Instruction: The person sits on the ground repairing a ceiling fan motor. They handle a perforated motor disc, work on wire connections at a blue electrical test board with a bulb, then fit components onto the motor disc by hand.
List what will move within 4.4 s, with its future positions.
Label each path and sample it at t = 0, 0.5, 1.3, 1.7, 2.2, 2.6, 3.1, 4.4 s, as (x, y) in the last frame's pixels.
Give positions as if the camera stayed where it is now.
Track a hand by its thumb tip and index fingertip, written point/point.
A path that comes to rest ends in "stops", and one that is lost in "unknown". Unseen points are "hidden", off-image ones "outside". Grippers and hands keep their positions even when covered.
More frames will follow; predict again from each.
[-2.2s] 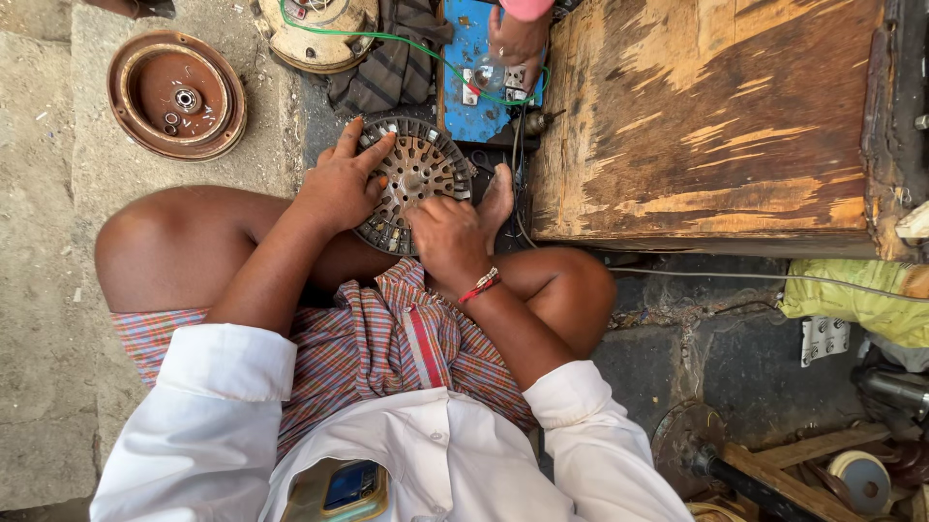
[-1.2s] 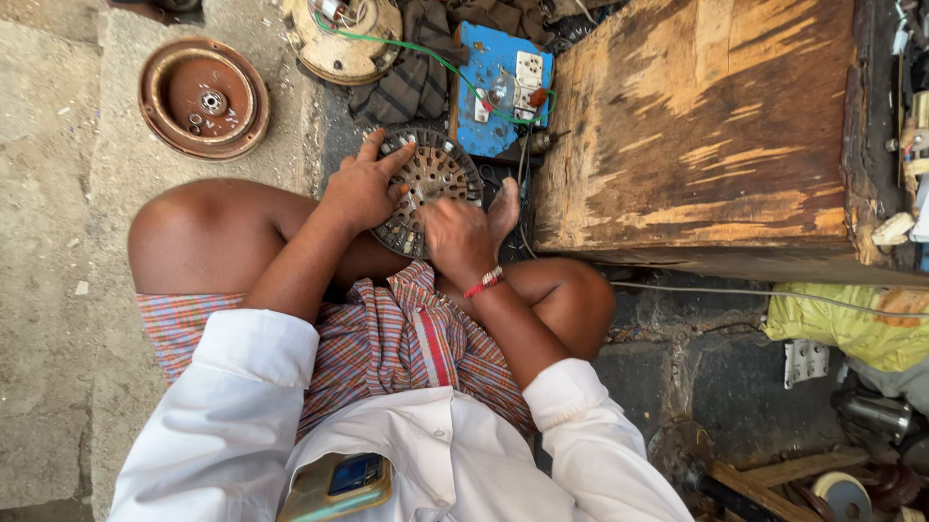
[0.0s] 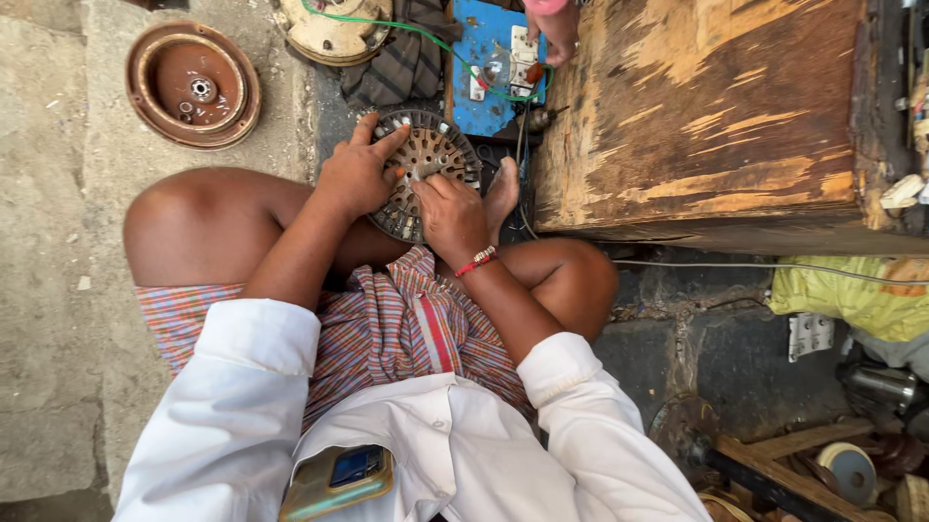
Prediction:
small piece of sandpaper: (422, 173) (422, 185) (417, 176) (425, 197) (421, 171) (425, 202) (428, 196) (422, 185)
right hand: (424, 202)/(417, 191) (421, 204)/(415, 198) (425, 201)/(414, 187) (429, 206)/(418, 197) (430, 202)/(419, 188) (438, 219)/(420, 207) (432, 213)/(427, 206) (432, 211)/(424, 202)

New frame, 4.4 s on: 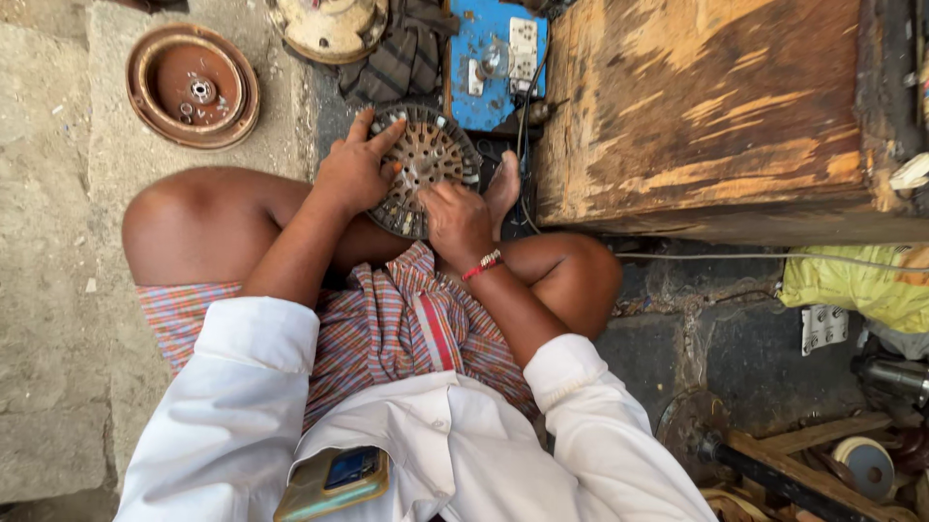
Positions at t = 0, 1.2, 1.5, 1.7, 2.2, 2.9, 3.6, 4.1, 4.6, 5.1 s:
small piece of sandpaper: (420, 186) (413, 195) (418, 196) (421, 197) (430, 187) (458, 206) (543, 207) (536, 181) (554, 181) (463, 221)
left hand: (399, 169)/(403, 121) (400, 168)/(407, 118) (404, 168)/(411, 119) (406, 171)/(410, 122) (416, 169)/(420, 121) (432, 167)/(438, 119) (444, 172)/(448, 125) (419, 174)/(424, 128) (417, 172)/(410, 121) (444, 222)/(455, 213)
right hand: (430, 211)/(421, 202) (421, 216)/(407, 204) (411, 226)/(403, 221) (421, 219)/(415, 211) (428, 210)/(425, 203) (462, 216)/(459, 210) (547, 213)/(546, 211) (540, 189)/(537, 182) (553, 185)/(550, 179) (472, 224)/(471, 213)

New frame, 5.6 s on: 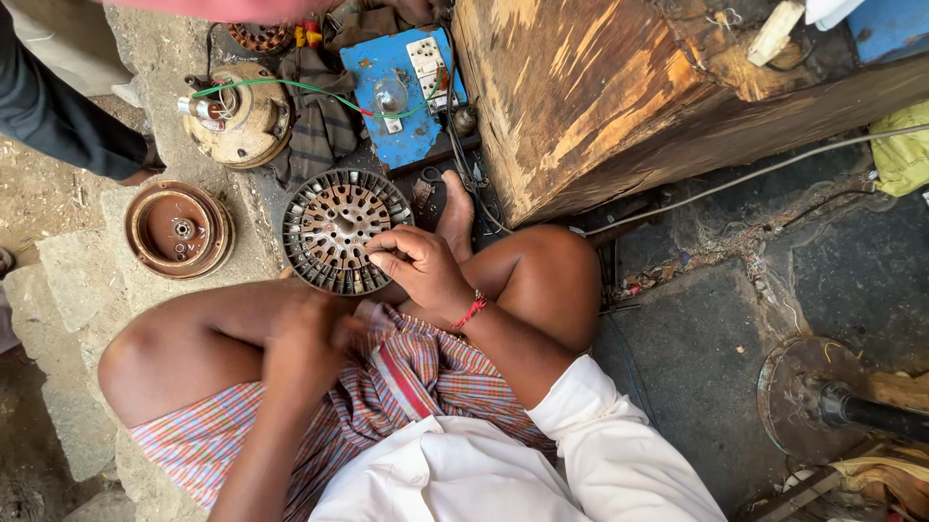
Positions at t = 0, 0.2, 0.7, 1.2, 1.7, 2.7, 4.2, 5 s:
small piece of sandpaper: (374, 252) (364, 260) (349, 290) (340, 283) hidden hidden hidden hidden
black two-lead electrical wire: hidden hidden hidden hidden hidden outside hidden (358, 65)
left hand: (352, 320)/(339, 300) (304, 314)/(285, 284) (333, 295)/(337, 270) (320, 285)/(324, 269) (198, 211)/(210, 207) (63, 211)/(67, 191) (209, 13)/outside (352, 88)/(355, 98)
right hand: (374, 260)/(369, 252) (364, 269)/(360, 262) (344, 302)/(339, 290) (346, 293)/(340, 278) (434, 162)/(430, 149) outside (268, 36)/(250, 8) (381, 98)/(372, 92)

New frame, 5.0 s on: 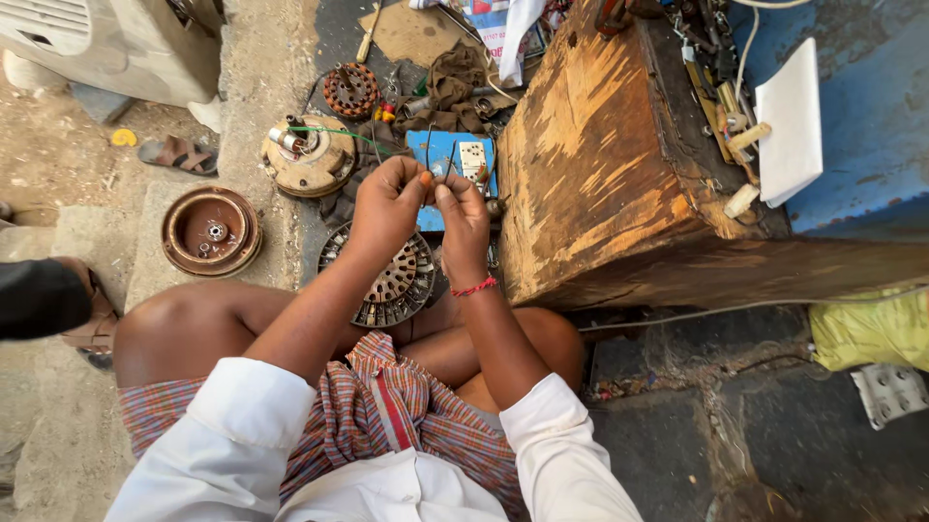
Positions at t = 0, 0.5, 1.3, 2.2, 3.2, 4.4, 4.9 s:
black two-lead electrical wire: (438, 162) (437, 160) (446, 188) (432, 180) (439, 187) (448, 169) (483, 130)
left hand: (426, 176)/(425, 183) (429, 183)/(425, 183) (337, 215)/(346, 219) (301, 222)/(305, 220) (315, 220)/(314, 218) (325, 222)/(319, 224) (325, 222)/(319, 224)
right hand: (442, 189)/(436, 183) (434, 195)/(430, 187) (460, 184)/(459, 184) (435, 199)/(432, 196) (451, 194)/(452, 189) (461, 179)/(459, 178) (489, 140)/(487, 139)

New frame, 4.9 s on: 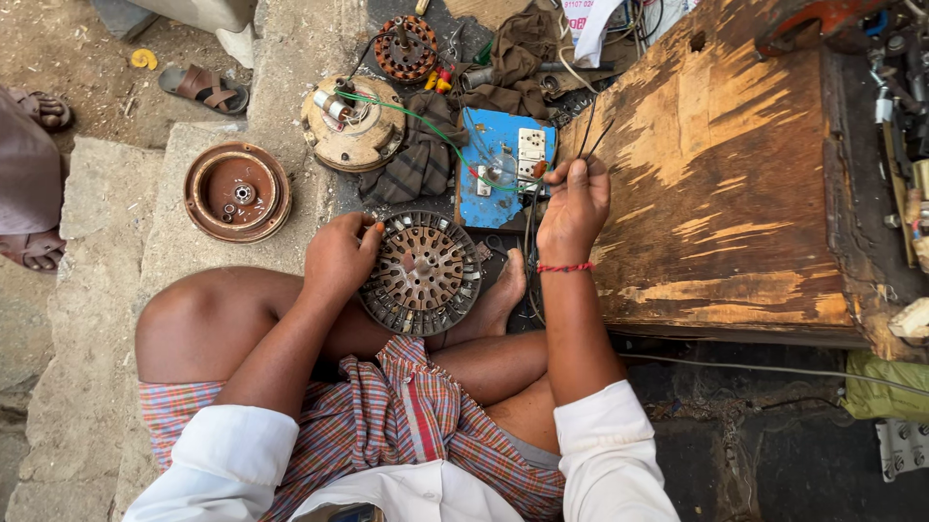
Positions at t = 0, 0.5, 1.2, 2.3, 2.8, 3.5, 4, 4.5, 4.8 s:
black two-lead electrical wire: (581, 155) (605, 161) (577, 155) (564, 153) (563, 149) (561, 150) (557, 150) stops
left hand: (378, 226)/(369, 225) (378, 231)/(369, 226) (576, 173)/(570, 158) (550, 171)/(546, 169) (548, 173)/(543, 169) (544, 172)/(540, 169) (538, 173)/(533, 170) (542, 174)/(537, 173) (535, 169)/(531, 166)
right hand: (581, 163)/(578, 160) (602, 169)/(603, 163) (567, 176)/(562, 168) (561, 176)/(556, 169) (556, 178)/(552, 170) stops

